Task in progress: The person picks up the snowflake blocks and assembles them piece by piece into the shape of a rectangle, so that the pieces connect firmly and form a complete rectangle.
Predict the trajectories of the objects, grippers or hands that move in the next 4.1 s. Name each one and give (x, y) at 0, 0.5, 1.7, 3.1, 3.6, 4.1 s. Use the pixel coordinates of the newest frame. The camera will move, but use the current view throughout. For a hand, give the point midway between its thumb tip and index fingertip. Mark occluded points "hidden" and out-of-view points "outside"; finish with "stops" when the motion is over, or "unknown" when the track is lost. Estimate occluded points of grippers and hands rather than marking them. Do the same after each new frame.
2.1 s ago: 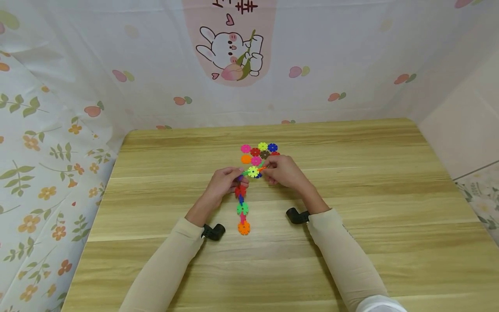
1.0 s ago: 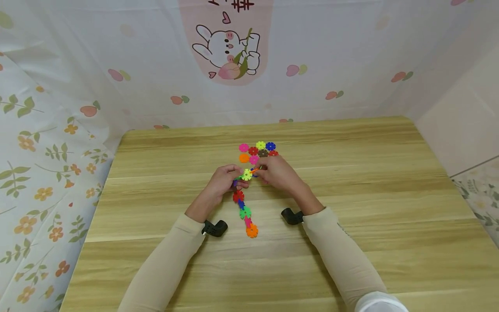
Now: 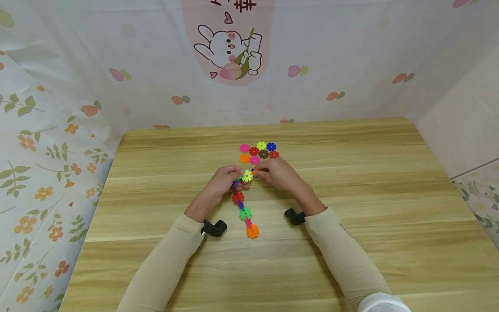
orange snowflake block: (256, 172) (255, 173) (252, 169) (244, 173) stops
red snowflake block: (274, 155) (274, 155) (273, 155) (276, 158) (274, 157) (264, 160)
right hand: (256, 176) (255, 175) (276, 155) (280, 162) (277, 160) (266, 162)

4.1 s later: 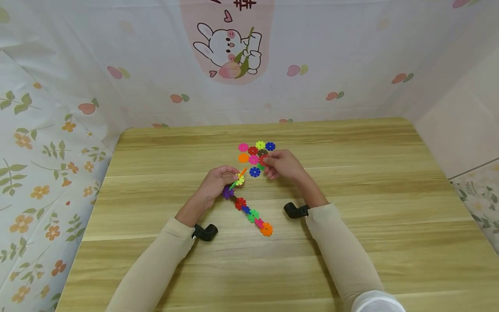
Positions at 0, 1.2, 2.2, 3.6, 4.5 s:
orange snowflake block: (243, 172) (244, 173) (243, 174) (228, 175) (229, 176)
red snowflake block: (264, 159) (248, 166) (247, 168) (227, 167) (225, 167)
blue snowflake block: (255, 172) hidden hidden (254, 172) (263, 163)
left hand: (241, 176) (241, 176) (247, 172) (231, 171) (232, 171)
right hand: (265, 162) (250, 168) (250, 172) (257, 172) (267, 167)

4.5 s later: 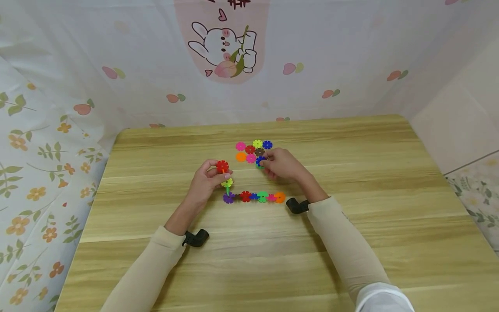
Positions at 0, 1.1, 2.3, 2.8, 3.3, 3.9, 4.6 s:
multicolored snowflake block chain: (246, 197) (253, 195) (253, 197) stops
orange snowflake block: (226, 175) (231, 174) (233, 174) stops
red snowflake block: (222, 166) (229, 166) (231, 166) (232, 169) stops
blue snowflake block: (260, 161) (251, 163) (244, 164) stops
right hand: (264, 166) (255, 168) (244, 168) (243, 170) (247, 169) (262, 158) (263, 164)

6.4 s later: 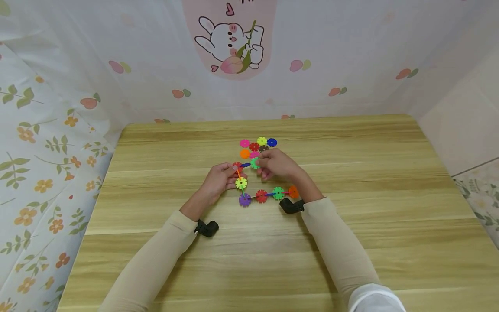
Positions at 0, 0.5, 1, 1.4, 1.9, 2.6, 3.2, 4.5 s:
brown snowflake block: (264, 148) (264, 148) (264, 148) (264, 148) (264, 148) (264, 150) (264, 152) (266, 159)
right hand: (260, 166) (259, 165) (256, 166) (259, 162) (268, 149) (267, 148) (269, 153) (270, 162)

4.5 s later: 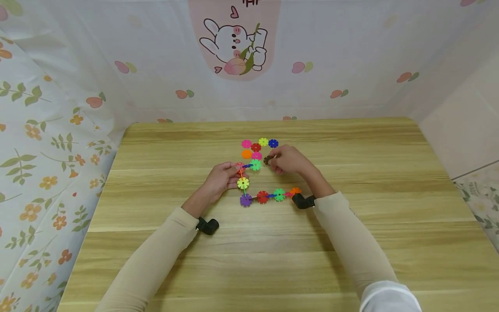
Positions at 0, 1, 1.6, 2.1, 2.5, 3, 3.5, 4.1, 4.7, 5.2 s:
multicolored snowflake block chain: (263, 197) (264, 199) (262, 201) (268, 201) (268, 202) (267, 204) (265, 207) stops
orange snowflake block: (242, 175) (242, 179) (241, 180) (244, 182) (242, 186) (238, 190) stops
red snowflake block: (239, 168) (241, 174) (240, 175) (242, 178) (239, 181) (234, 184) stops
blue snowflake block: (247, 166) (247, 169) (246, 169) (248, 172) (246, 175) (241, 179) stops
green snowflake block: (256, 165) (255, 167) (254, 168) (256, 169) (253, 171) (248, 175) (247, 180) stops
brown snowflake block: (267, 159) (264, 164) (263, 165) (264, 164) (260, 166) (256, 170) (255, 174) stops
right hand: (271, 163) (266, 166) (263, 169) (265, 168) (261, 169) (265, 165) (267, 152) (261, 151) (259, 155) (264, 160)

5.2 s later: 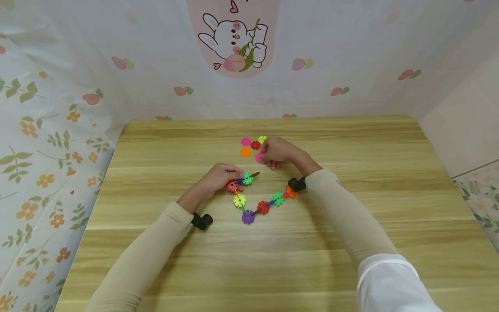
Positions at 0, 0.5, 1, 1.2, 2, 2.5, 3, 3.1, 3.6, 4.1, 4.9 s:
pink snowflake block: (260, 158) (266, 160) (266, 162) (264, 164) (260, 166) (261, 165) (259, 165) (258, 166) (258, 166) (256, 167) (250, 168)
right hand: (263, 158) (270, 164) (269, 164) (267, 166) (264, 167) (265, 166) (262, 167) (261, 167) (261, 168) (259, 168) (264, 154)

